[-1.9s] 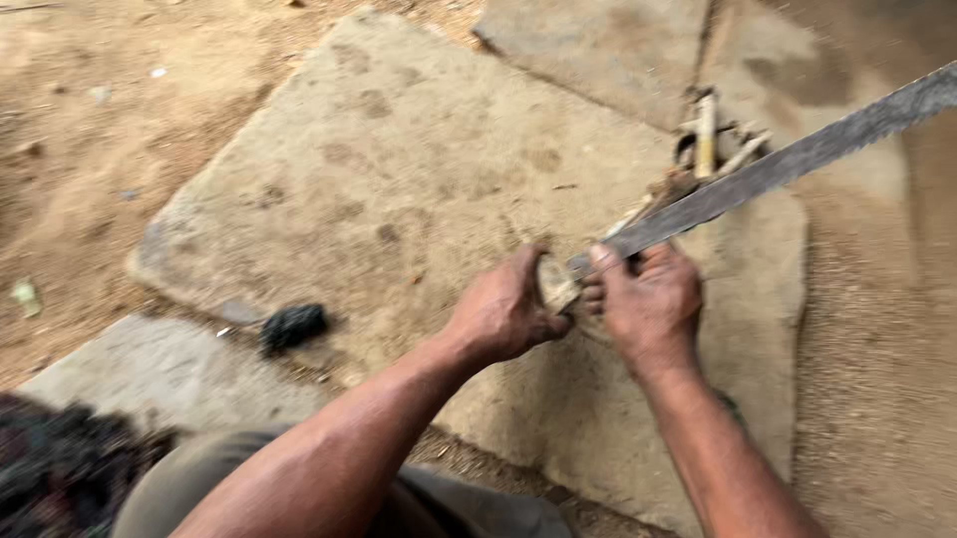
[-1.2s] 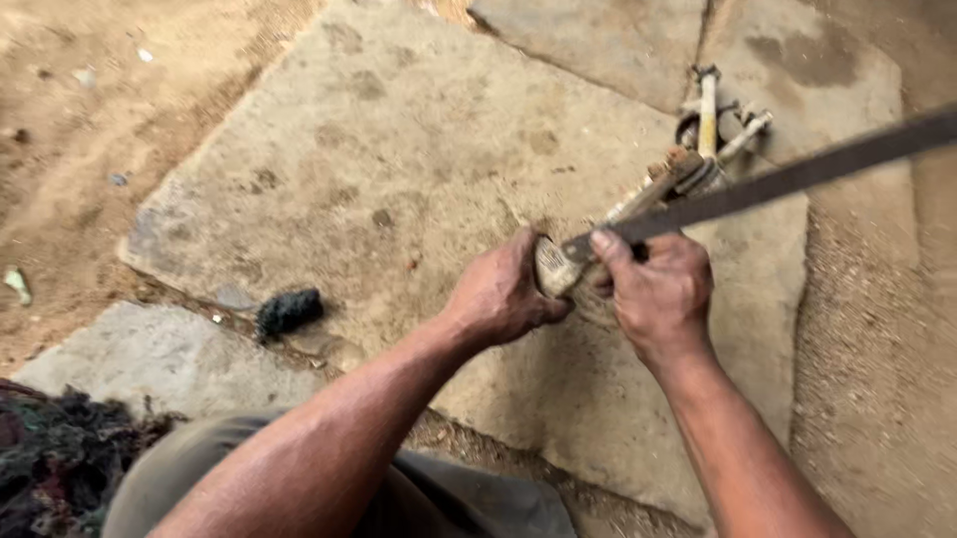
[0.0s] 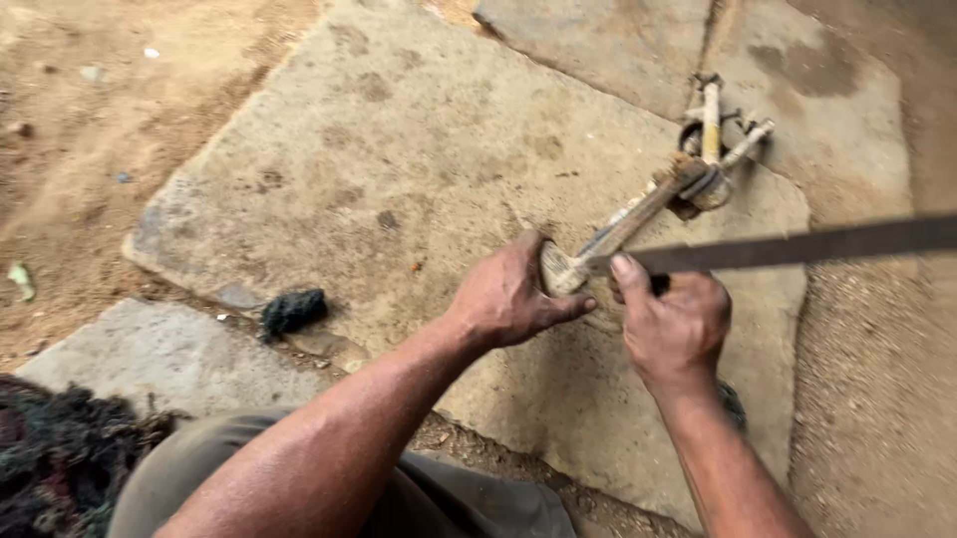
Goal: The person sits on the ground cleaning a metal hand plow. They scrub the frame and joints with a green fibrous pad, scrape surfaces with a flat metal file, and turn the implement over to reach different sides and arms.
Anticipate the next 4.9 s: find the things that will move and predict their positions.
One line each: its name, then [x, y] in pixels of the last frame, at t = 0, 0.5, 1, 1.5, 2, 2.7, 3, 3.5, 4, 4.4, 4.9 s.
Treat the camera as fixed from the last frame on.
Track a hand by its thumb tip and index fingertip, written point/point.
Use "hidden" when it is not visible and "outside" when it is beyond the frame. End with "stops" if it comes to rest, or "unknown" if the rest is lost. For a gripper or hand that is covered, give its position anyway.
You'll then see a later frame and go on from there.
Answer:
flat metal file blade: [773, 251] [770, 275] [764, 274] [766, 260] [759, 258] [770, 256] [780, 250] [756, 242] [781, 237] [785, 234] [795, 197]
left hand: [595, 304]/[543, 252] [577, 304]/[540, 263] [583, 309]/[545, 233] [575, 315]/[539, 249] [573, 310]/[541, 242] [563, 312]/[541, 238] [564, 309]/[542, 238] [564, 302]/[544, 242] [570, 309]/[539, 241] stops
right hand: [619, 265]/[621, 294] [597, 275]/[593, 281] [578, 288]/[589, 310] [599, 277]/[596, 287] [568, 292]/[598, 320] [586, 271]/[609, 292] [583, 278]/[591, 307] [565, 285]/[586, 323] [620, 255]/[615, 267] [627, 257]/[630, 278] [616, 252]/[615, 280]

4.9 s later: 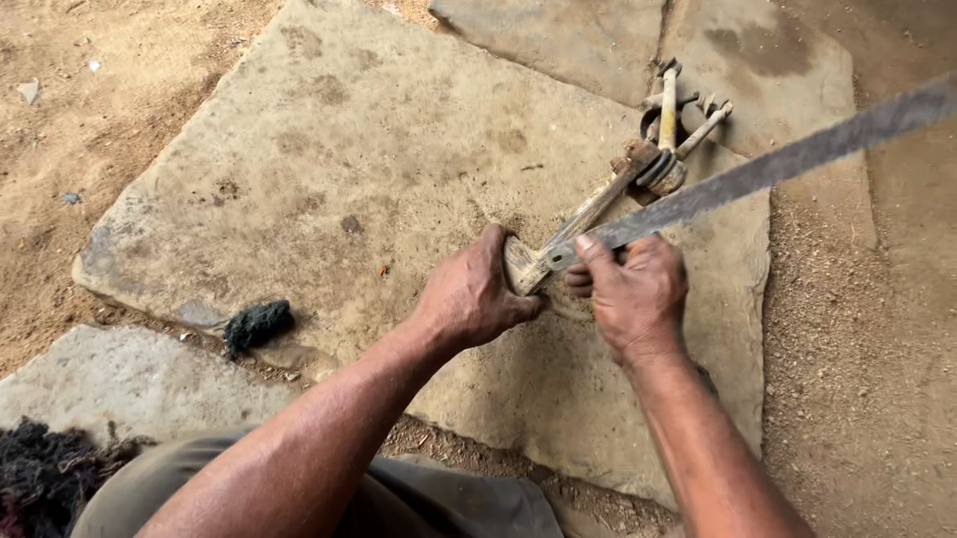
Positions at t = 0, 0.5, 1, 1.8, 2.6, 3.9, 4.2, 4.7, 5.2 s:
flat metal file blade: [751, 176] [791, 173] [739, 290] [739, 290] [739, 290] [739, 290] [739, 290] [715, 282] [712, 303]
green fibrous pad: [704, 381] [704, 381] [670, 379] [576, 215] [517, 259] [559, 301] [544, 290] [544, 246] [540, 254]
left hand: [544, 307]/[507, 240] [544, 307]/[508, 243] [543, 309]/[502, 238] [544, 311]/[506, 249] [535, 315]/[506, 213] [552, 351]/[557, 228] [551, 299]/[559, 245] [535, 266]/[540, 228] [546, 267]/[547, 237]
right hand: [585, 242]/[587, 270] [640, 261]/[640, 280] [660, 399]/[680, 365] [618, 214]/[595, 198] [544, 275]/[519, 263] [541, 311]/[546, 300] [622, 281]/[620, 278] [704, 297]/[722, 282] [701, 304]/[703, 289]

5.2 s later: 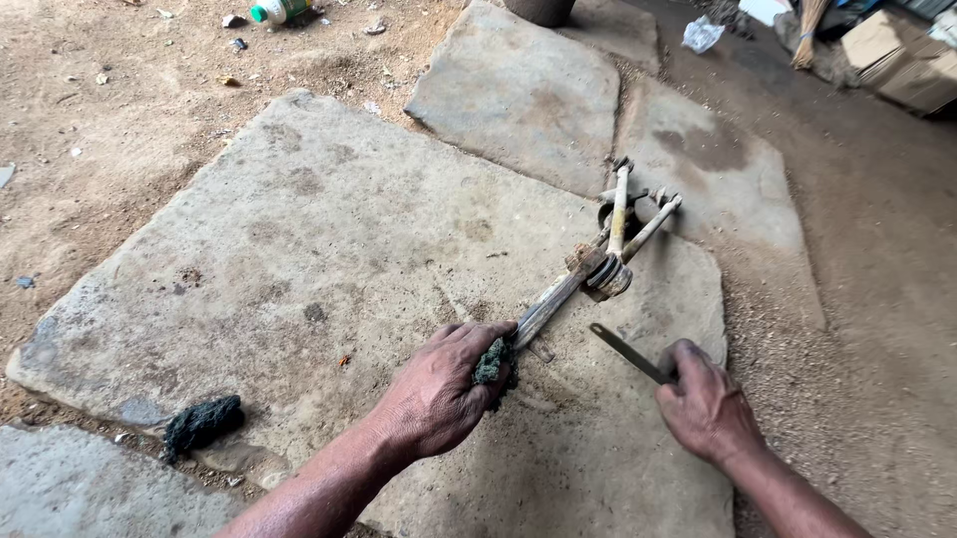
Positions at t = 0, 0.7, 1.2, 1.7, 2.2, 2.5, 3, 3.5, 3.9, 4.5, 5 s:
flat metal file blade: [677, 390] [626, 399] [609, 436] [621, 409] [610, 414] [604, 413] [603, 410] [600, 413] [594, 418] [684, 378] [651, 405]
left hand: [508, 361]/[511, 328] [509, 361]/[509, 330] [512, 361]/[510, 333] [512, 364]/[515, 327] [508, 373]/[509, 328] [504, 371]/[509, 326] [504, 370]/[511, 321] [490, 378]/[506, 326] [501, 379]/[506, 327] [494, 380]/[507, 327] [504, 381]/[510, 330]
right hand: [669, 389]/[670, 373] [594, 340]/[598, 362] [566, 367]/[563, 376] [588, 323]/[583, 335] [588, 331]/[585, 345] [592, 331]/[591, 340] [583, 326]/[578, 343] [584, 326]/[582, 342] [582, 325]/[581, 344] [646, 290]/[655, 246] [632, 309]/[634, 250]

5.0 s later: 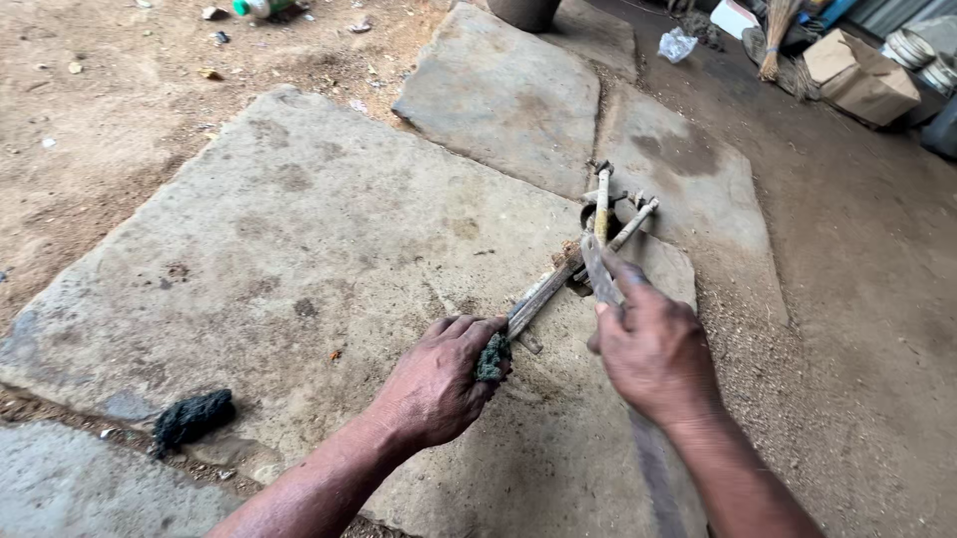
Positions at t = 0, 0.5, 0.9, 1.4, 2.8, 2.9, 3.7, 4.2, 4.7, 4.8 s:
flat metal file blade: [632, 392] [633, 409] [607, 447] [591, 460] [554, 459] [583, 456] [640, 384] [704, 300] [681, 232] [672, 222]
green fibrous pad: [493, 359] [494, 359] [488, 357] [477, 365] stops
left hand: [492, 373]/[498, 325] [496, 370]/[494, 320] [485, 369]/[495, 317] [439, 389]/[467, 303] [465, 395]/[467, 304] [466, 394]/[469, 303] [483, 409]/[474, 305] [495, 393]/[475, 309] [493, 393]/[475, 313] [488, 388]/[479, 309]
right hand: [614, 303]/[615, 248] [599, 318]/[585, 262] [571, 348]/[547, 296] [559, 352]/[540, 302] [565, 337]/[555, 292] [568, 337]/[557, 289] [573, 335]/[576, 323] [579, 339]/[559, 331] [553, 314]/[535, 319] [538, 322]/[520, 328]

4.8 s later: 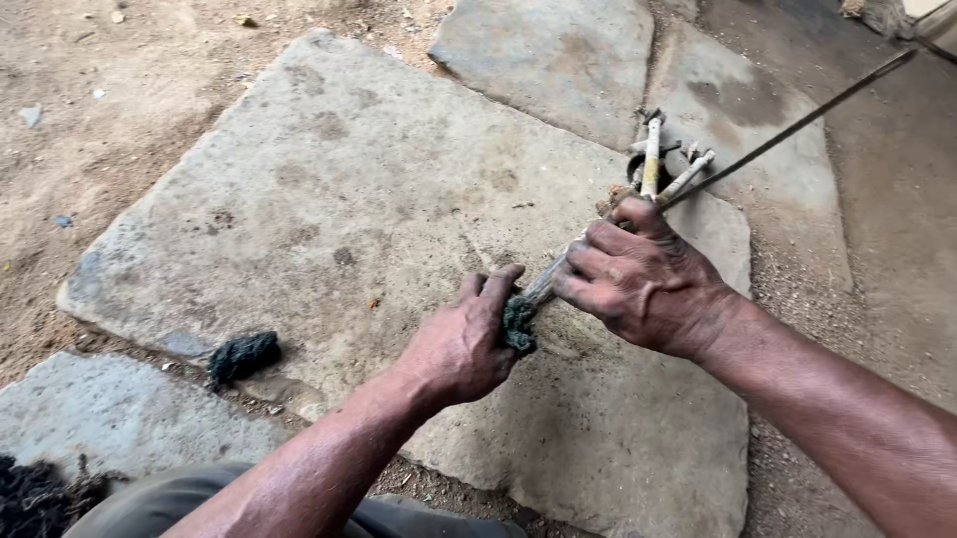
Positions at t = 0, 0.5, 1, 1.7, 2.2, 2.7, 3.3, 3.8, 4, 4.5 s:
flat metal file blade: [733, 167] [745, 230] [767, 346] [718, 388] [743, 373] [723, 384] [720, 398] [715, 391] [714, 388] [705, 397]
right hand: [578, 274]/[558, 280] [611, 284]/[599, 272] [635, 263]/[614, 237] [592, 297]/[575, 269] [610, 283]/[619, 252] [574, 287]/[580, 265] [592, 304]/[598, 273] [583, 291]/[587, 270] [578, 293]/[577, 274] [573, 300]/[573, 279]

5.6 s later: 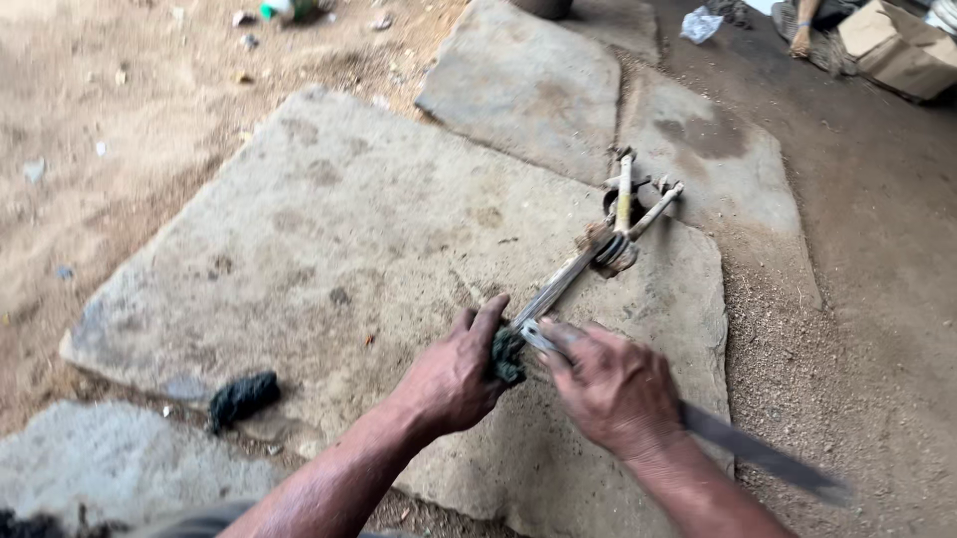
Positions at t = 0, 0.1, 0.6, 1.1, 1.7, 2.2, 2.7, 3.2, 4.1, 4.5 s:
metal plow frame: [598, 247] [596, 247] [581, 253] [576, 256] [571, 252] [570, 251] [563, 249] [564, 272] [577, 267] [575, 267]
flat metal file blade: [685, 414] [721, 416] [778, 448] [777, 439] [765, 432] [777, 431] [727, 378] [705, 404] [622, 389] [625, 371]
green fibrous pad: [507, 356] [499, 359] [520, 255] [484, 301] [414, 277] [503, 264] [491, 259] [490, 286] [528, 293] [524, 293]
left hand: [514, 373]/[494, 297] [517, 374]/[491, 293] [514, 261]/[511, 229] [493, 322]/[479, 264] [430, 280]/[417, 254] [491, 285]/[482, 246] [481, 294]/[471, 251] [495, 298]/[481, 291] [521, 316]/[504, 269] [517, 330]/[497, 288]
right hand: [562, 347]/[560, 320] [573, 351]/[578, 322] [672, 335]/[687, 314] [681, 324]/[693, 308] [661, 326]/[675, 312] [675, 326]/[680, 312] [688, 325]/[687, 302] [629, 328]/[629, 310] [595, 334]/[597, 319] [585, 321]/[591, 300]

